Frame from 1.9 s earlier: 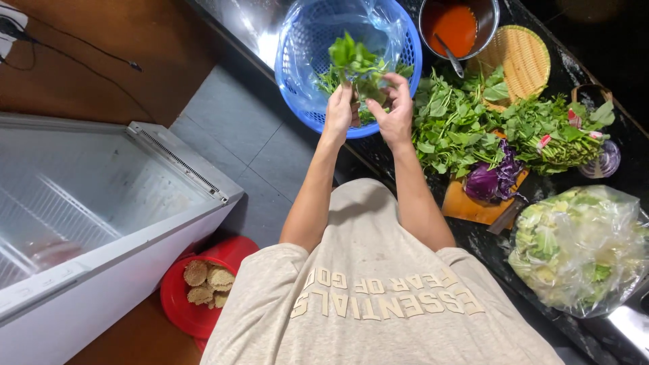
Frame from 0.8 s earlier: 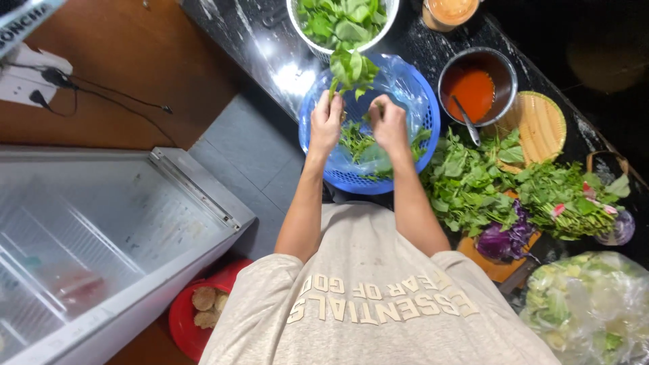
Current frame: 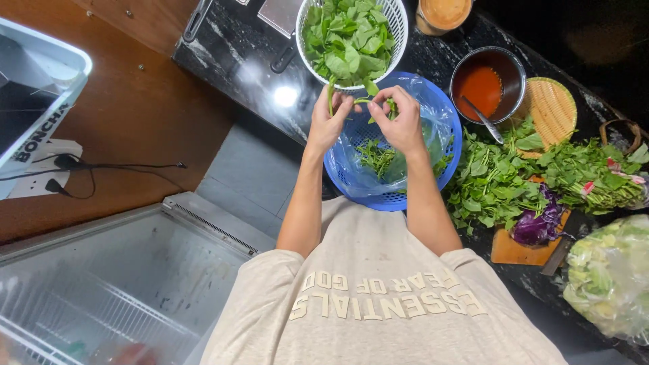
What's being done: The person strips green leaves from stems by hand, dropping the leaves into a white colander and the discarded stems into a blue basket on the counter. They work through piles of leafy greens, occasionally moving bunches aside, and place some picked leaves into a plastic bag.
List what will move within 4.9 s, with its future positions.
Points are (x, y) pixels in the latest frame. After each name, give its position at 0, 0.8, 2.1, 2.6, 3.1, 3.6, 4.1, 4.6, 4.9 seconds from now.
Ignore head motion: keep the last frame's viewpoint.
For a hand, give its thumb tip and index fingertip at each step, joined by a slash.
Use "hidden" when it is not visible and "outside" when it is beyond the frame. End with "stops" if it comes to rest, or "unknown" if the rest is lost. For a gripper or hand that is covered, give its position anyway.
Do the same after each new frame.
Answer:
translucent blue plastic bag: (385, 152) (385, 152) (385, 152) (385, 152) (385, 152) (385, 152) (385, 152) (416, 132) (409, 149)
bunch of leafy green sprigs: (350, 76) (361, 66) (351, 74) (370, 110) (368, 136) (360, 148) (350, 132) (357, 122) (332, 143)
left hand: (352, 98)/(349, 81) (365, 92)/(346, 94) (369, 103)/(349, 106) (394, 127)/(385, 125) (386, 142)/(379, 146) (370, 155)/(363, 153) (354, 144)/(349, 147) (368, 135)/(366, 139) (349, 152)/(347, 168)
right hand: (372, 104)/(378, 102) (390, 92)/(390, 91) (383, 122)/(385, 122) (406, 129)/(409, 132) (393, 137)/(401, 140) (376, 147)/(382, 148) (402, 121)/(415, 104) (442, 110)/(441, 104) (427, 130)/(423, 120)

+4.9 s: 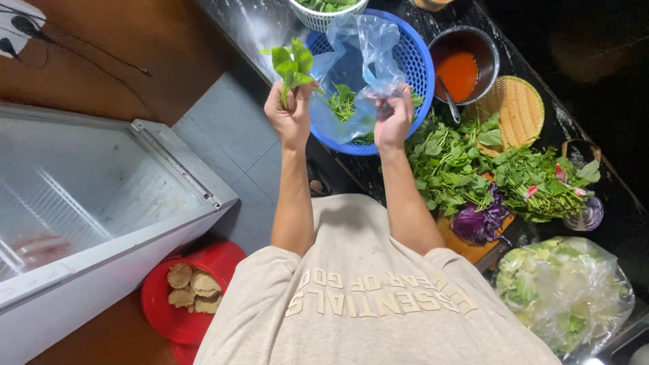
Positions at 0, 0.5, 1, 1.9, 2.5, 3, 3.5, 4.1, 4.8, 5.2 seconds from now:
translucent blue plastic bag: (353, 83) (245, 94) (182, 8) outside outside stops
bunch of leafy green sprigs: (292, 67) (187, 54) outside outside outside (338, 32) (353, 46) (277, 4) outside outside
left hand: (307, 83)/(300, 99) (216, 70)/(206, 98) outside outside (275, 23)/(279, 18) (333, 55)/(337, 52) (345, 66)/(350, 66) (258, 25)/(272, 41) outside/(183, 9) (257, 29)/(263, 27)
right hand: (392, 98)/(391, 86) (319, 101)/(308, 75) (241, 20)/(235, 7) outside (276, 39)/(281, 38) (330, 66)/(334, 63) (351, 83)/(349, 79) (288, 52)/(295, 49) (227, 29)/(228, 22) (268, 41)/(271, 31)

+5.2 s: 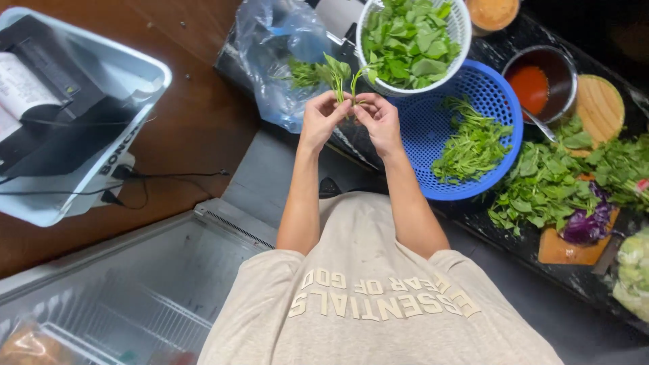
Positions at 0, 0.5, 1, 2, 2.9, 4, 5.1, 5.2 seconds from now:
bunch of leafy green sprigs: (341, 76) (443, 64) (484, 79) (395, 129) (397, 138) (435, 118) (405, 86) (407, 86)
left hand: (349, 102)/(350, 99) (447, 94)/(446, 91) (482, 109)/(478, 104) (394, 119)/(392, 115) (375, 124)/(381, 124) (426, 121)/(419, 118) (387, 92)/(392, 101) (390, 89)/(395, 103)
right hand: (356, 107)/(356, 99) (459, 108)/(453, 104) (485, 101)/(483, 102) (404, 124)/(409, 124) (403, 116)/(391, 113) (441, 123)/(444, 114) (431, 96)/(426, 105) (444, 84)/(438, 101)

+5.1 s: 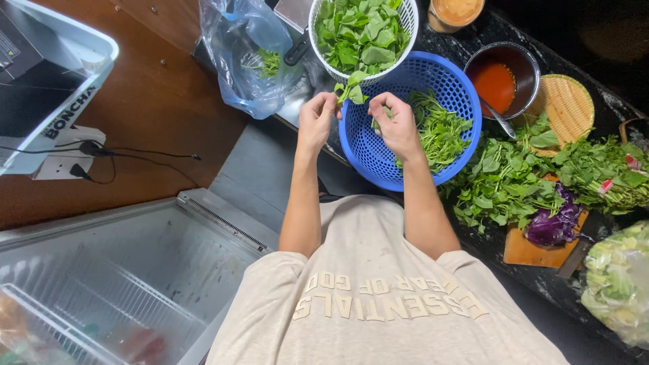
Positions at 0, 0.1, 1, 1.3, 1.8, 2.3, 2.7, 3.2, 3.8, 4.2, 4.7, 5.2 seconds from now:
bunch of leafy green sprigs: (352, 90) (354, 90) (361, 88) (358, 88) (351, 79) (360, 99) (318, 79) (278, 78) (236, 74) (252, 61) hidden hidden
left hand: (334, 95)/(340, 105) (337, 92)/(343, 107) (346, 92)/(351, 103) (344, 92)/(350, 104) (338, 93)/(344, 102) (340, 107)/(342, 100) (327, 95)/(330, 92) (293, 94)/(296, 93) (246, 84)/(240, 83) (258, 74)/(253, 72) (388, 51)/(388, 41) (375, 48)/(379, 27)
right hand: (372, 102)/(370, 111) (382, 91)/(380, 108) (361, 99)/(374, 109) (360, 100)/(365, 97) (353, 116)/(353, 112) (389, 92)/(386, 110) (361, 100)/(354, 100) (308, 110)/(311, 117) (262, 82)/(274, 68) (280, 71)/(283, 78) (406, 73)/(397, 93) (424, 71)/(421, 74)

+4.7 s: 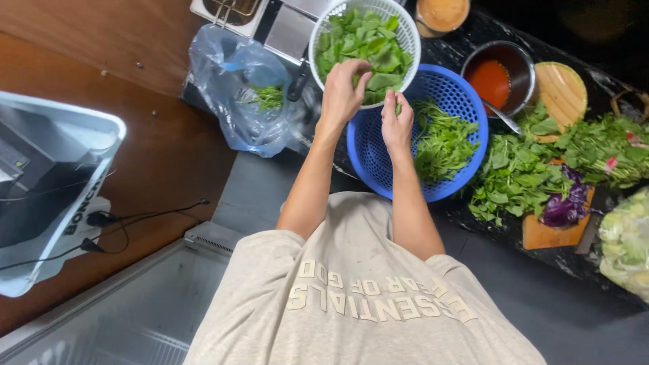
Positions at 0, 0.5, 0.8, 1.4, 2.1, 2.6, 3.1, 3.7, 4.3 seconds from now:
left hand: (369, 74)/(367, 65) (355, 70)/(355, 50) (362, 72)/(356, 65) (341, 62)/(340, 45) (339, 77)/(338, 75) (337, 72)/(335, 75) (348, 71)/(349, 60) (382, 62)/(377, 39) (477, 152)/(481, 136)
right hand: (390, 90)/(385, 109) (408, 83)/(405, 86) (404, 67)/(414, 62) (384, 70)/(398, 57) (378, 83)/(390, 72) (377, 83)/(391, 73) (376, 83)/(391, 73) (390, 80)/(402, 71) (477, 147)/(490, 145)

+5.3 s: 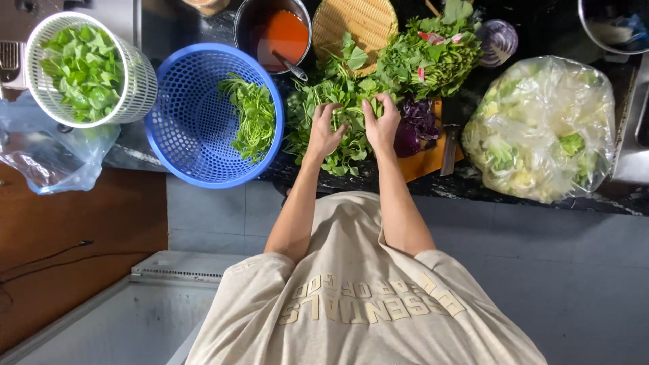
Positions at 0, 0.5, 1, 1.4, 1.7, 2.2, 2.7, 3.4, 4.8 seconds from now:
leafy green sprig: hidden hidden (312, 72) (276, 100) (229, 124) (131, 149) (100, 158) (93, 135) (12, 94)
left hand: (347, 123)/(340, 104) (349, 103)/(347, 99) (319, 91)/(328, 95) (283, 113)/(282, 103) (231, 134)/(226, 120) (138, 154)/(135, 149) (103, 159)/(97, 153) (78, 147)/(75, 149) (1, 107)/(6, 108)
right hand: (365, 100)/(374, 98) (377, 90)/(376, 95) (356, 104)/(367, 93) (286, 102)/(280, 94) (234, 134)/(220, 109) (128, 151)/(115, 148) (92, 160)/(90, 153) (90, 103)/(91, 100) (29, 95)/(35, 92)

